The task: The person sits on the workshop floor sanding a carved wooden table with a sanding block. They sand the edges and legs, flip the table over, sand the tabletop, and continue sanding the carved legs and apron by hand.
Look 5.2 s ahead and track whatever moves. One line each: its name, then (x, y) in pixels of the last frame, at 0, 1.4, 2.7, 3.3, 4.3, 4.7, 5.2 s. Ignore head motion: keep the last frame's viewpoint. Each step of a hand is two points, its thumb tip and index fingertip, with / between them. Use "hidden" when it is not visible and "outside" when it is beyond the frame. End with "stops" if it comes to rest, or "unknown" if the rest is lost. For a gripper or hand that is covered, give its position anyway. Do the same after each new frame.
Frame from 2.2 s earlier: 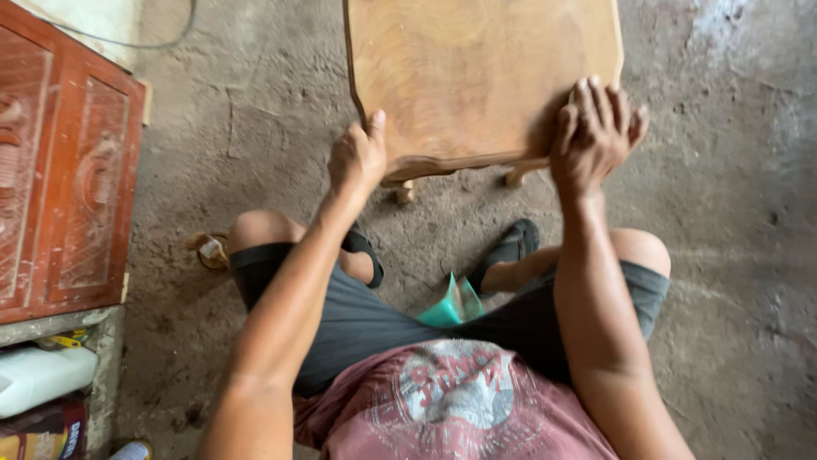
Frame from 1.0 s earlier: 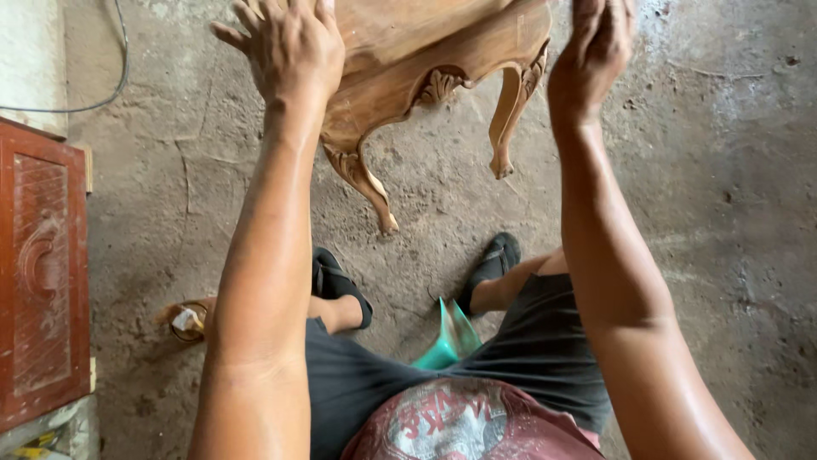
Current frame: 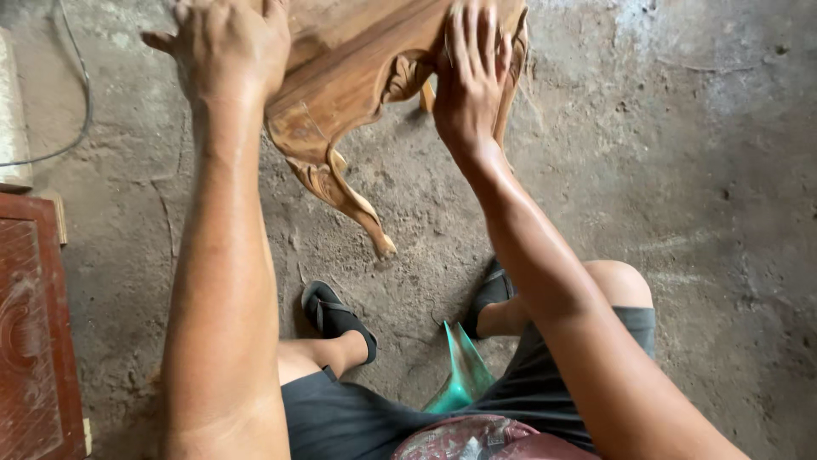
carved wooden table: (357, 51) (433, 89) (462, 111) (457, 108) (443, 137) (455, 160) (430, 124)
small pale sanding block: hidden (567, 132) (593, 140) (559, 128) (568, 158) (445, 342) (395, 201)
left hand: outside (454, 209)/(381, 140) (468, 237)/(442, 167) (466, 245)/(440, 172) (425, 209)/(425, 190) (444, 344)/(454, 295) (426, 212)/(435, 184)
right hand: (464, 45)/(475, 10) (556, 128)/(543, 118) (600, 141)/(589, 120) (563, 130)/(586, 104) (541, 185)/(530, 165) (452, 344)/(446, 335) (539, 66)/(564, 40)

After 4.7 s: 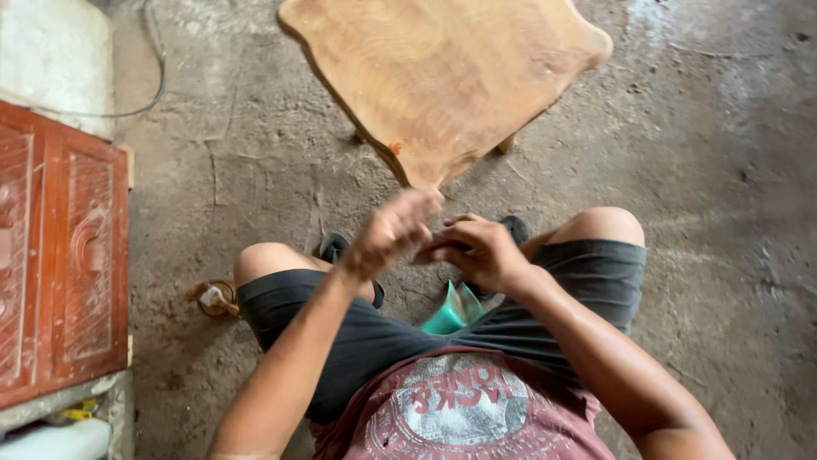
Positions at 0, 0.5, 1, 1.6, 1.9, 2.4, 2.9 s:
carved wooden table: (440, 66) (432, 63) (436, 38) (435, 63) (439, 52) (438, 72) (466, 84)
small pale sanding block: (431, 243) (397, 124) hidden hidden hidden (443, 128) hidden
left hand: (425, 227)/(442, 203) (423, 135)/(432, 112) (468, 129)/(471, 114) (513, 19)/(526, 16) (506, 58)/(511, 53) (427, 135)/(436, 125) (394, 223)/(401, 203)
right hand: (439, 251)/(434, 243) (533, 21)/outside (558, 42)/(568, 38) (583, 41)/(565, 50) (583, 34)/(567, 45) (586, 45)/(578, 52) (477, 88)/(480, 57)

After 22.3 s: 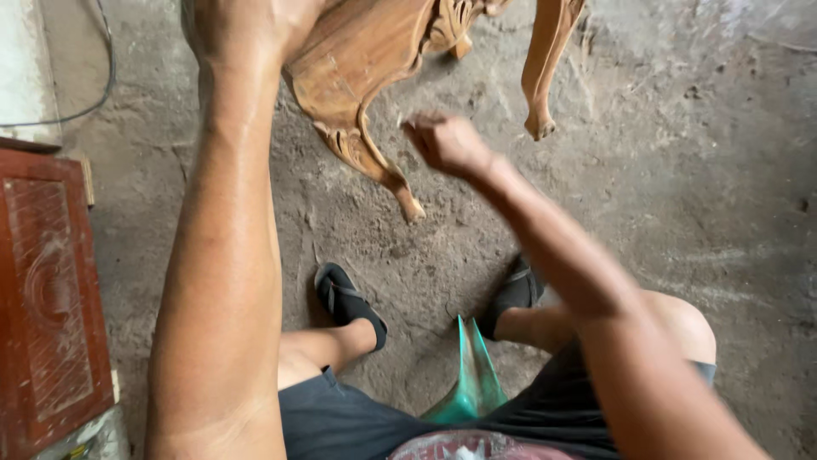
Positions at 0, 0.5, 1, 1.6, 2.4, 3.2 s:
carved wooden table: hidden hidden hidden outside outside (348, 21)
small pale sanding block: (406, 124) (524, 137) (532, 95) (532, 69) hidden (563, 101)
right hand: (407, 134)/(403, 127) (531, 137)/(529, 124) (529, 119)/(520, 108) (526, 68)/(529, 49) (539, 23)/outside (550, 93)/(556, 87)

